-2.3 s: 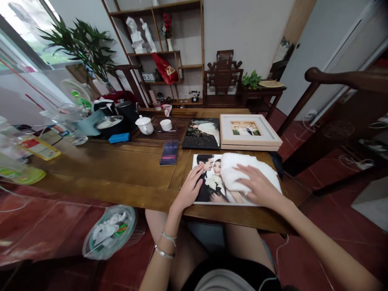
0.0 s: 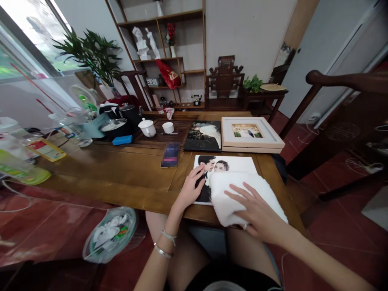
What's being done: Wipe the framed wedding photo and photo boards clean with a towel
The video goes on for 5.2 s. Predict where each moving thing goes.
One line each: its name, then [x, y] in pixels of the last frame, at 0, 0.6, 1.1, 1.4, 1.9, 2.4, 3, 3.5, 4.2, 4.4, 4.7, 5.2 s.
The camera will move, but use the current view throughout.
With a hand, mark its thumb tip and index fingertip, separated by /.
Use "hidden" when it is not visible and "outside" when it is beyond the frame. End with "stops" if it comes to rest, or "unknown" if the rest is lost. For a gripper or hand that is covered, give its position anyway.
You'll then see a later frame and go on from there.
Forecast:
white folded towel: [247, 199] [243, 202] [240, 182] [242, 179] [234, 194] [248, 178] [243, 180] [241, 174] [215, 162] [214, 163] [255, 170] [236, 180]
right hand: [247, 221]/[231, 217] [239, 226]/[227, 221] [229, 200]/[220, 191] [235, 195]/[223, 188] [226, 216]/[215, 209] [233, 194]/[227, 187] [231, 197]/[224, 191] [228, 187]/[220, 178] [201, 158]/[200, 161] [200, 161]/[199, 162] [242, 169]/[235, 164] [229, 198]/[217, 190]

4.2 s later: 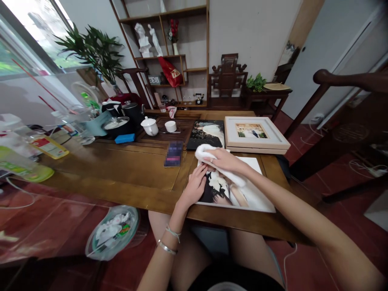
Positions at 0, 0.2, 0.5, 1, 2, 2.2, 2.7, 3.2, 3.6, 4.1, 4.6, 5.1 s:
white folded towel: [219, 162] [218, 163] [260, 171] [241, 181] [241, 195] [240, 186] [244, 206] [236, 168] [240, 185] [245, 200] [239, 164] [239, 188]
right hand: [205, 158]/[204, 161] [205, 162]/[203, 162] [247, 170]/[240, 165] [234, 199]/[222, 191] [240, 215]/[225, 211] [243, 206]/[226, 200] [243, 231]/[228, 225] [234, 183]/[219, 177] [244, 206]/[226, 199] [253, 219]/[235, 218] [245, 176]/[229, 172] [252, 208]/[231, 203]

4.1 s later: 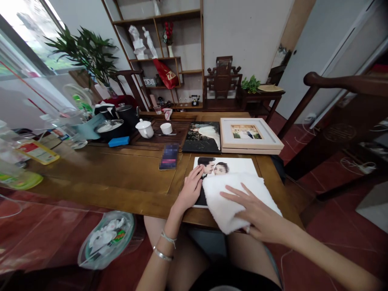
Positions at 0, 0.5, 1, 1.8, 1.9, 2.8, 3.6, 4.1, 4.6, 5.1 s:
white folded towel: [240, 201] [234, 166] [235, 190] [239, 176] [243, 165] [232, 164] [232, 194] [241, 168] [236, 189] [215, 164]
right hand: [249, 221]/[231, 220] [240, 178]/[225, 173] [247, 209]/[226, 205] [248, 193]/[230, 186] [248, 177]/[233, 171] [234, 173]/[223, 171] [216, 217]/[211, 210] [244, 182]/[228, 178] [240, 209]/[222, 203] [209, 166]/[201, 164]

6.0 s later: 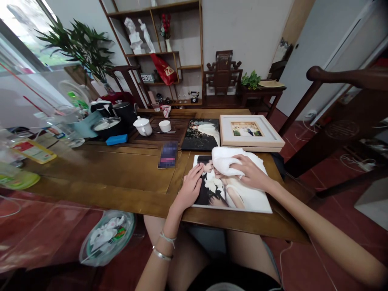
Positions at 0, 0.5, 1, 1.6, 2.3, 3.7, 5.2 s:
white folded towel: [239, 163] [237, 180] [243, 177] [243, 169] [244, 169] [243, 165] [212, 164]
right hand: [241, 175]/[226, 171] [245, 198]/[228, 195] [244, 194]/[228, 190] [248, 185]/[233, 179] [247, 182]/[233, 179] [242, 179]/[228, 174] [205, 166]/[196, 164]

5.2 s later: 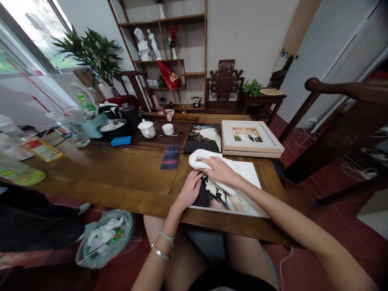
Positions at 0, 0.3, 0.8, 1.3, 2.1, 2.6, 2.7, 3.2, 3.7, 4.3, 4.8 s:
white folded towel: [213, 167] [234, 164] [233, 213] [240, 184] [239, 209] [241, 171] [241, 182] [239, 170] [233, 213] [234, 175] [228, 179]
right hand: [207, 169]/[198, 167] [233, 172]/[220, 168] [236, 236]/[225, 236] [245, 202]/[228, 198] [237, 227]/[225, 220] [231, 184]/[226, 180] [235, 201]/[226, 197] [230, 182]/[226, 178] [233, 238]/[223, 233] [226, 191]/[220, 187] [229, 194]/[223, 189]

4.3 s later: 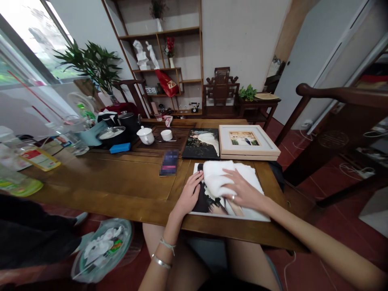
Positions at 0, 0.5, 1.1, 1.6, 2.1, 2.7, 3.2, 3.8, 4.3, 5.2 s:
white folded towel: [232, 179] [226, 183] [229, 206] [228, 193] [236, 177] [230, 210] [218, 170] [246, 170] [232, 183] [233, 170]
right hand: [225, 195]/[218, 191] [228, 199]/[221, 193] [231, 227]/[219, 221] [216, 216]/[210, 210] [232, 192]/[219, 186] [241, 231]/[222, 230] [209, 173]/[203, 168] [239, 174]/[230, 168] [232, 198]/[220, 193] [230, 183]/[220, 179]

